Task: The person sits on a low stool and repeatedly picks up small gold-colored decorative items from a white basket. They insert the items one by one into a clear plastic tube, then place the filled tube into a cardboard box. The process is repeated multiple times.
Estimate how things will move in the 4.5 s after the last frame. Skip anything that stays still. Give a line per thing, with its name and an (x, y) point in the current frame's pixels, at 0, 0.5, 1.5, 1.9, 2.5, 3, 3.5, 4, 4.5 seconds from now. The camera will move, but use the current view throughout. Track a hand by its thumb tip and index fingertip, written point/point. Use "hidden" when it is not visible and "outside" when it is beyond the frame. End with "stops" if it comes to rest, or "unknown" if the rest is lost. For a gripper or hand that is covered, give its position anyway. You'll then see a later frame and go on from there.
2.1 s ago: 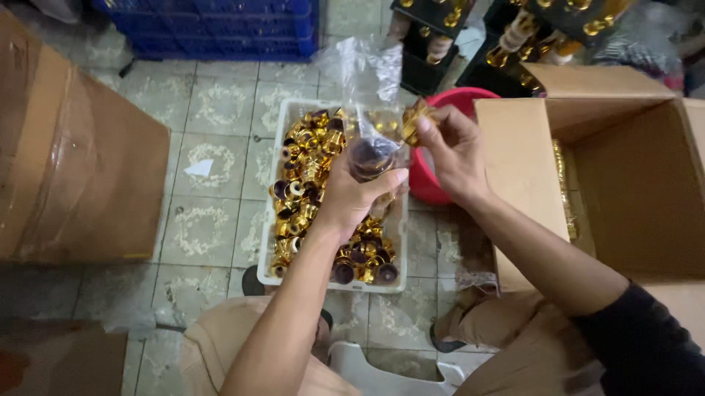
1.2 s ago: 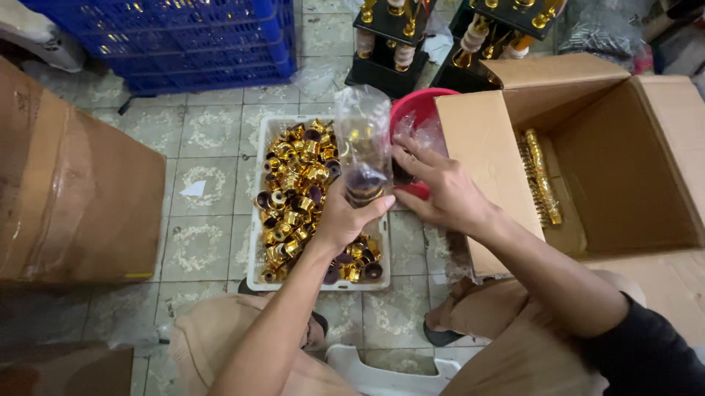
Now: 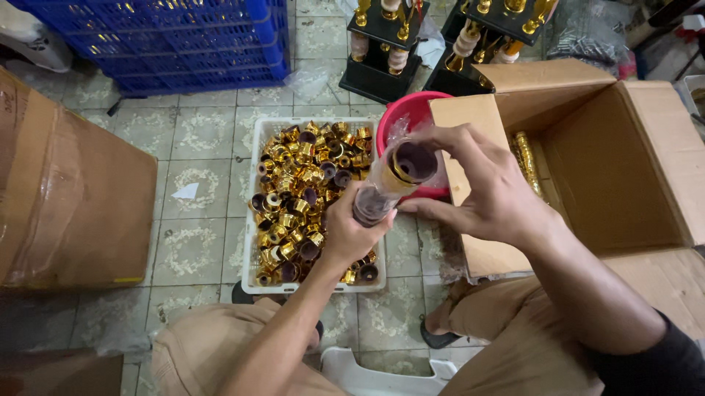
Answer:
clear plastic sleeve of stacked gold pieces: (377, 196) (380, 195) (352, 182) (219, 147) (207, 128) (220, 130) (319, 147) (375, 169) (383, 170)
gold cup-shaped trophy piece: (411, 164) (383, 191) hidden hidden hidden hidden hidden hidden hidden
gold cup-shaped trophy piece: hidden hidden hidden hidden hidden hidden (425, 73) (422, 126) (393, 157)
left hand: (395, 215)/(377, 199) (398, 217)/(382, 199) (365, 204)/(353, 167) (253, 157)/(216, 136) (239, 136)/(198, 116) (247, 138)/(211, 120) (321, 170)/(304, 141) (385, 185)/(371, 163) (395, 194)/(382, 170)
right hand: (408, 209)/(419, 138) (405, 197)/(401, 186) (408, 168)/(409, 147) (347, 213)/(347, 214) (278, 182)/(285, 189) (283, 205)/(282, 181) (426, 99)/(443, 92) (429, 147)/(432, 128) (415, 177)/(414, 156)

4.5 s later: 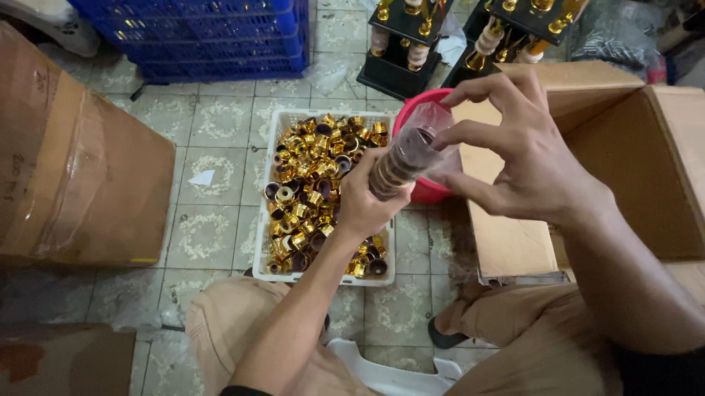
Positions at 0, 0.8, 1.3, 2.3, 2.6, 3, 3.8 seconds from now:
clear plastic sleeve of stacked gold pieces: (401, 163) (398, 170) (340, 127) (273, 94) (281, 95) (330, 120) (391, 152)
gold cup-shaped trophy piece: hidden hidden hidden hidden hidden (410, 68) (414, 125)
left hand: (412, 187)/(400, 163) (410, 193)/(397, 164) (352, 151)/(329, 126) (289, 120)/(256, 101) (296, 123)/(261, 104) (337, 145)/(312, 119) (396, 176)/(385, 151)
right hand: (435, 169)/(436, 148) (414, 186)/(403, 171) (397, 98)/(400, 74) (340, 165)/(336, 171) (334, 139)/(328, 135) (416, 83)/(424, 82) (429, 148)/(418, 124)

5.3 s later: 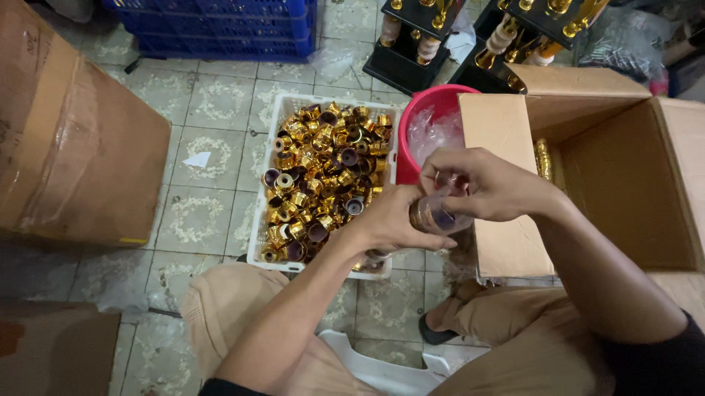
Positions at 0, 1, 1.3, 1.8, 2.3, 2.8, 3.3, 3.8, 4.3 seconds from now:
clear plastic sleeve of stacked gold pieces: (424, 218) (416, 219) (409, 217) (399, 199) (399, 190) (394, 190) (365, 196) (358, 198) (399, 192)
left hand: (449, 248)/(444, 213) (443, 247)/(453, 204) (441, 227)/(449, 189) (434, 228)/(425, 186) (427, 204)/(408, 172) (418, 200)/(401, 180) (423, 201)/(403, 168) (425, 196)/(406, 171) (426, 197)/(407, 183)
right hand: (440, 204)/(424, 189) (441, 206)/(444, 200) (440, 197)/(453, 195) (439, 199)/(448, 185) (434, 183)/(438, 161) (433, 190)/(431, 166) (430, 190)/(433, 186) (437, 191)/(442, 191) (435, 177)/(444, 160)

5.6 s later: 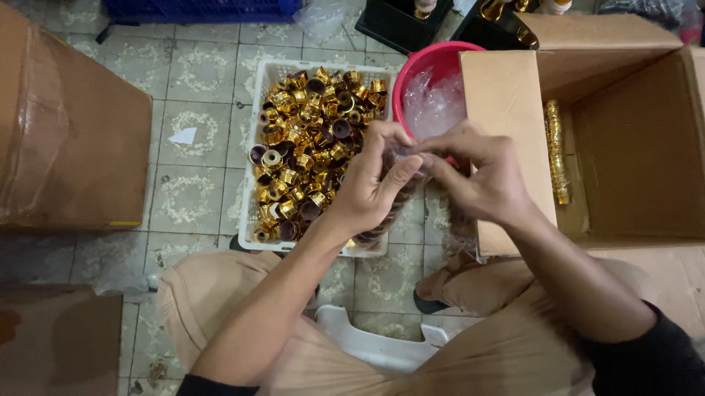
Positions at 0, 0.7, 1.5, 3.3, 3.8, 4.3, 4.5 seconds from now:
clear plastic sleeve of stacked gold pieces: (391, 198) (389, 211) (381, 163) (584, 132) (578, 128) stops
left hand: (416, 158)/(411, 155) (414, 148)/(406, 147) (347, 107)/(373, 125) unknown
right hand: (417, 162)/(414, 153) (390, 215)/(410, 166) (360, 227)/(367, 158) (600, 150)/(590, 159) (583, 162)/(583, 173) (624, 117)/(620, 125) (566, 63)/(565, 59)

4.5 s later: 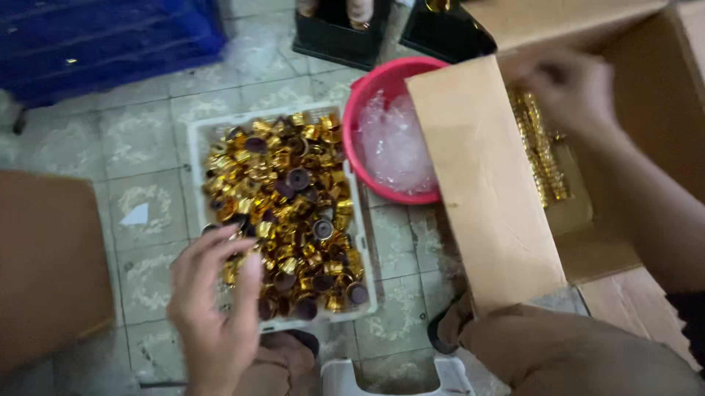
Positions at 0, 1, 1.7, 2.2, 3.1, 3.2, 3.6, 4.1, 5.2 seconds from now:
empty clear plastic sleeve: hidden (474, 160) (374, 192) (320, 226) (339, 242) (342, 236) (340, 236) (331, 221) (324, 218)
left hand: (255, 261)/(253, 246) (276, 282)/(271, 233) (265, 243)/(257, 229) (308, 267)/(302, 266) (332, 266)/(332, 260) (332, 265)/(331, 260) (339, 266)/(338, 262) (336, 270)/(321, 245) (309, 240)/(313, 241)
right hand: (521, 73)/(519, 66) (518, 134)/(488, 128) (493, 153)/(497, 155) (395, 194)/(405, 191) (343, 266)/(349, 257) (345, 269)/(351, 259) (341, 262)/(348, 248) (351, 232)/(360, 229) (370, 205)/(369, 217)

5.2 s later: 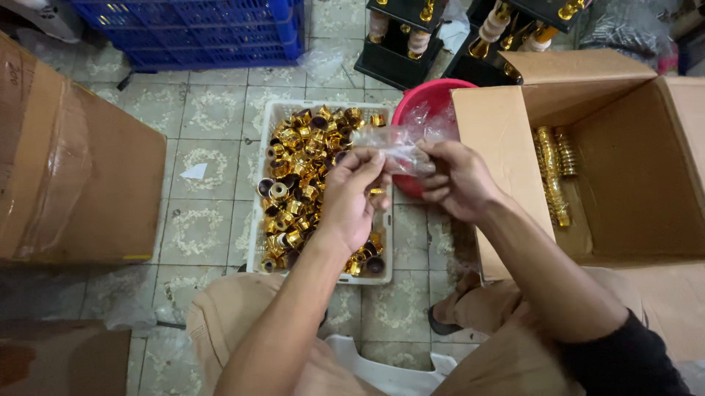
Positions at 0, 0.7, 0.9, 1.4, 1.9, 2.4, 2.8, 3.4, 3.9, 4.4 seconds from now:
empty clear plastic sleeve: (393, 151) (400, 161) (406, 165) (398, 172) (406, 151) (400, 141) (396, 141) (380, 148) (378, 150) (394, 150)
left hand: (380, 163)/(383, 162) (406, 201)/(401, 195) (392, 183)/(390, 190) (401, 178)/(385, 197) (393, 186)/(386, 176) (386, 169)/(374, 165) (388, 166)/(376, 165) (364, 164)/(367, 167) (389, 171)/(388, 171) (382, 174)/(378, 176)
right hand: (427, 149)/(424, 159) (414, 177)/(414, 173) (405, 182)/(417, 174) (413, 177)/(416, 168) (411, 159)/(420, 152) (419, 167)/(419, 160) (418, 175)/(415, 166) (411, 172)/(412, 157) (411, 180)/(416, 161) (417, 169)/(420, 151)

